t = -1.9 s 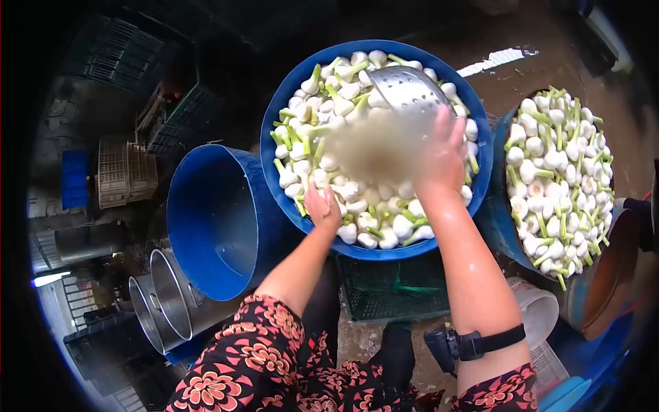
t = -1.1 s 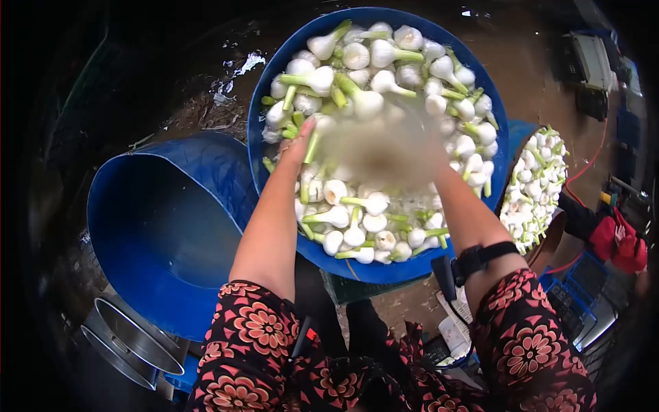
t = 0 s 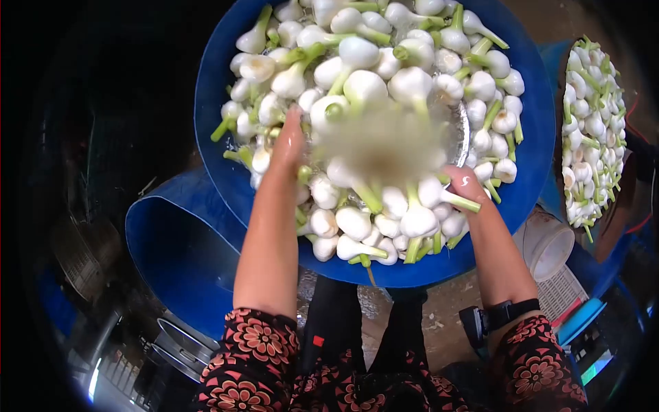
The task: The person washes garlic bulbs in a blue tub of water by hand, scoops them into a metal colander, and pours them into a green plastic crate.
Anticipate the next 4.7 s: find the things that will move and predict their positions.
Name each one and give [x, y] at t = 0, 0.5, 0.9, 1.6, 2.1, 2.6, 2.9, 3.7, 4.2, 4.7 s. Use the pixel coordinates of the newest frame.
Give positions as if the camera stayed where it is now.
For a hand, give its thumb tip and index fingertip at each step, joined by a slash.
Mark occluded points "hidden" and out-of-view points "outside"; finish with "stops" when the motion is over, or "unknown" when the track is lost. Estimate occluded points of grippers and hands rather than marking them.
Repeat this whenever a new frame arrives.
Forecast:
perforated metal colander: [383, 139] [374, 124] [406, 181] [478, 324] [461, 318] [468, 175] [383, 138] [384, 151] [404, 141] [476, 288]
left hand: [294, 108]/[305, 114] [265, 102]/[289, 86] [286, 177]/[286, 141] [435, 300]/[440, 293] [422, 295]/[432, 300] [304, 191]/[272, 202] [290, 153]/[299, 149] [312, 113]/[294, 118] [319, 91]/[335, 97] [430, 314]/[448, 231]
right hand: [442, 169]/[436, 175] [440, 159]/[437, 150] [470, 209]/[463, 194] [509, 336]/[510, 316] [497, 303]/[491, 308] [515, 198]/[529, 142] [427, 107]/[424, 80] [419, 153]/[416, 151] [454, 177]/[452, 160] [498, 311]/[501, 286]

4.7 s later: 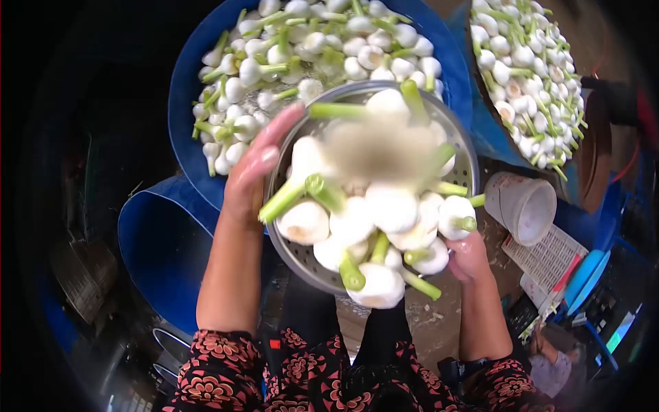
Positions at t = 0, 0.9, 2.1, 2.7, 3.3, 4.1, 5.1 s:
perforated metal colander: [373, 188] [440, 254] [316, 117] [340, 170] [421, 262] [282, 112] [264, 107]
left hand: [270, 165]/[298, 121] [373, 240]/[357, 216] [271, 120]/[257, 106] [232, 132]/[268, 84] [374, 234]/[390, 239] [243, 160]/[238, 154] [338, 159]/[316, 138]
right hand: [440, 237]/[438, 211] [495, 290]/[490, 270] [329, 115]/[335, 97] [410, 217]/[400, 185] [468, 241]/[456, 242] [403, 200]/[414, 191] [387, 152]/[395, 149]

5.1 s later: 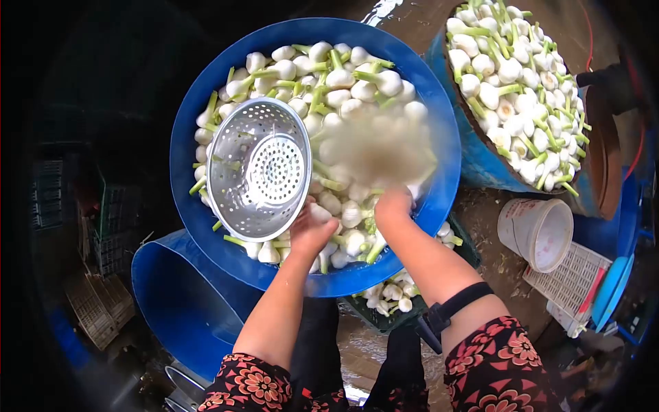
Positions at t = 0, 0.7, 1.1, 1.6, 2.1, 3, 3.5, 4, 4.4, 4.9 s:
perforated metal colander: [259, 169] [251, 172] [259, 139] [555, 87] [549, 81] stops
white garlic bulb: [320, 215] [270, 258] [248, 250] hidden hidden hidden hidden hidden hidden hidden
handful of garlic bulbs: hidden hidden hidden hidden hidden [250, 127] [282, 128] [256, 182] [408, 283] hidden
handful of garlic bulbs: hidden hidden hidden hidden hidden [363, 134] [352, 85] [337, 209] [434, 281] hidden
left hand: [333, 219]/[310, 198] [263, 229]/[279, 225] [239, 214]/[250, 204] [326, 128]/[310, 111] [311, 129]/[305, 110] [258, 106]/[255, 106] [283, 116]/[280, 118] [267, 164]/[281, 158] [399, 268]/[392, 273] [349, 168]/[327, 154]
right hand: [387, 206]/[396, 201] [365, 218]/[371, 217] [319, 169]/[314, 164] [516, 116]/[505, 121] [349, 95]/[363, 75] [353, 107]/[354, 98] [328, 90]/[337, 90] [358, 186]/[352, 175] [448, 269]/[451, 270] [383, 153]/[416, 141]

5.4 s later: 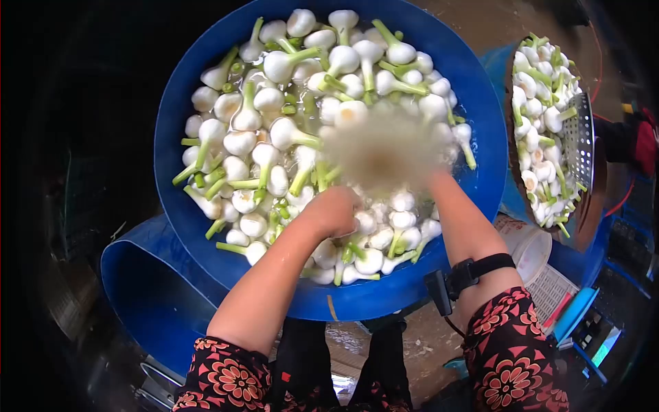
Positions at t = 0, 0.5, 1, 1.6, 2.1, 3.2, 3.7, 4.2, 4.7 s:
handful of garlic bulbs: hidden [277, 191] [245, 205] [213, 218] [208, 208] [303, 289] hidden hidden hidden
handful of garlic bulbs: hidden hidden [407, 164] [291, 118] [224, 100] hidden hidden hidden hidden
left hand: [351, 212]/[353, 201] [272, 166]/[276, 159] [303, 150]/[301, 132] [188, 206]/[202, 190] [188, 197]/[192, 188] [314, 295]/[300, 267] [402, 324]/[396, 307] [323, 215]/[320, 200] [376, 364]/[401, 345]
right hand: [412, 181]/[417, 170] [346, 114]/[366, 102] [414, 118]/[405, 122] [283, 107]/[287, 88] [214, 112]/[230, 94] [450, 292]/[451, 288] [436, 309]/[439, 298] [339, 223]/[343, 219] [439, 339]/[460, 321]

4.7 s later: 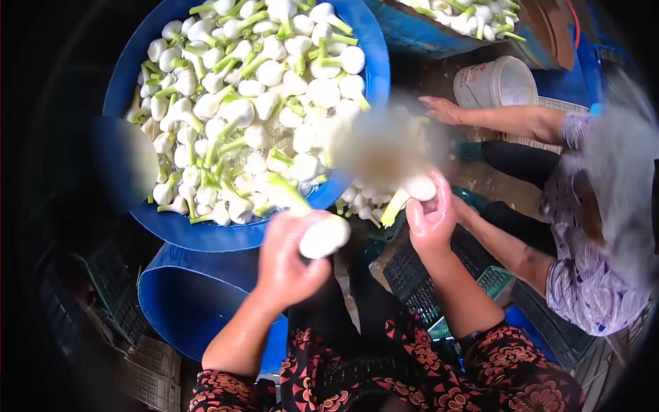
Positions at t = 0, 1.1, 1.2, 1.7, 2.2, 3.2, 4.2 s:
perforated metal colander: outside outside outside outside outside outside [195, 105]
green plastic crate: [438, 278] [462, 295] [467, 302] [476, 352] [401, 280] [382, 188] [382, 188]
left hand: [313, 247]/[318, 211] [370, 328]/[364, 319] [368, 329]/[362, 321] [453, 341]/[442, 323] [337, 333]/[330, 314] [381, 144]/[359, 133] [173, 181]/[173, 207]
right hand: [403, 197]/[417, 166] [426, 340]/[423, 335] [438, 351]/[436, 347] [474, 394]/[476, 392] [469, 289]/[470, 277] [526, 9]/[496, 4] [226, 78]/[201, 59]

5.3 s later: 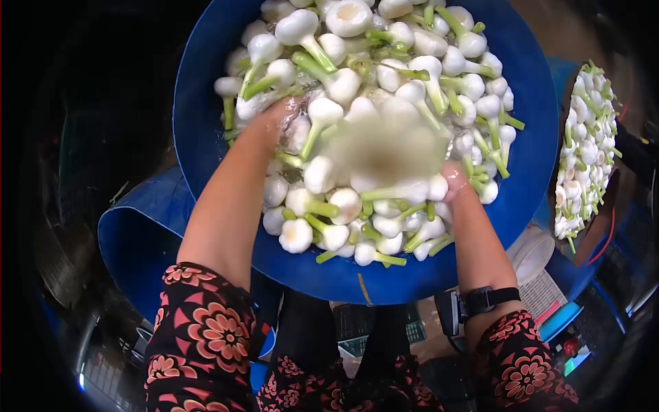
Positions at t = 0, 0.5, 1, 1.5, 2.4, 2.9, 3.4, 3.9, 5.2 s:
perforated metal colander: [373, 149] [375, 147] [463, 299] [447, 327] [425, 151] [389, 140] [359, 147] [359, 147] [391, 149]
left hand: [307, 96]/[318, 108] [295, 78]/[311, 73] [356, 303]/[377, 227] [395, 299]/[414, 299] [255, 150]/[250, 173] [239, 106]/[258, 104] [255, 93]/[279, 96] [300, 112]/[309, 116] [288, 109]/[303, 88]
right hand: [425, 156]/[412, 151] [439, 175]/[430, 162] [492, 300]/[494, 265] [484, 309]/[477, 301] [469, 116]/[473, 78] [451, 186]/[452, 173] [434, 133]/[437, 131] [440, 136]/[443, 133] [448, 152]/[435, 150]

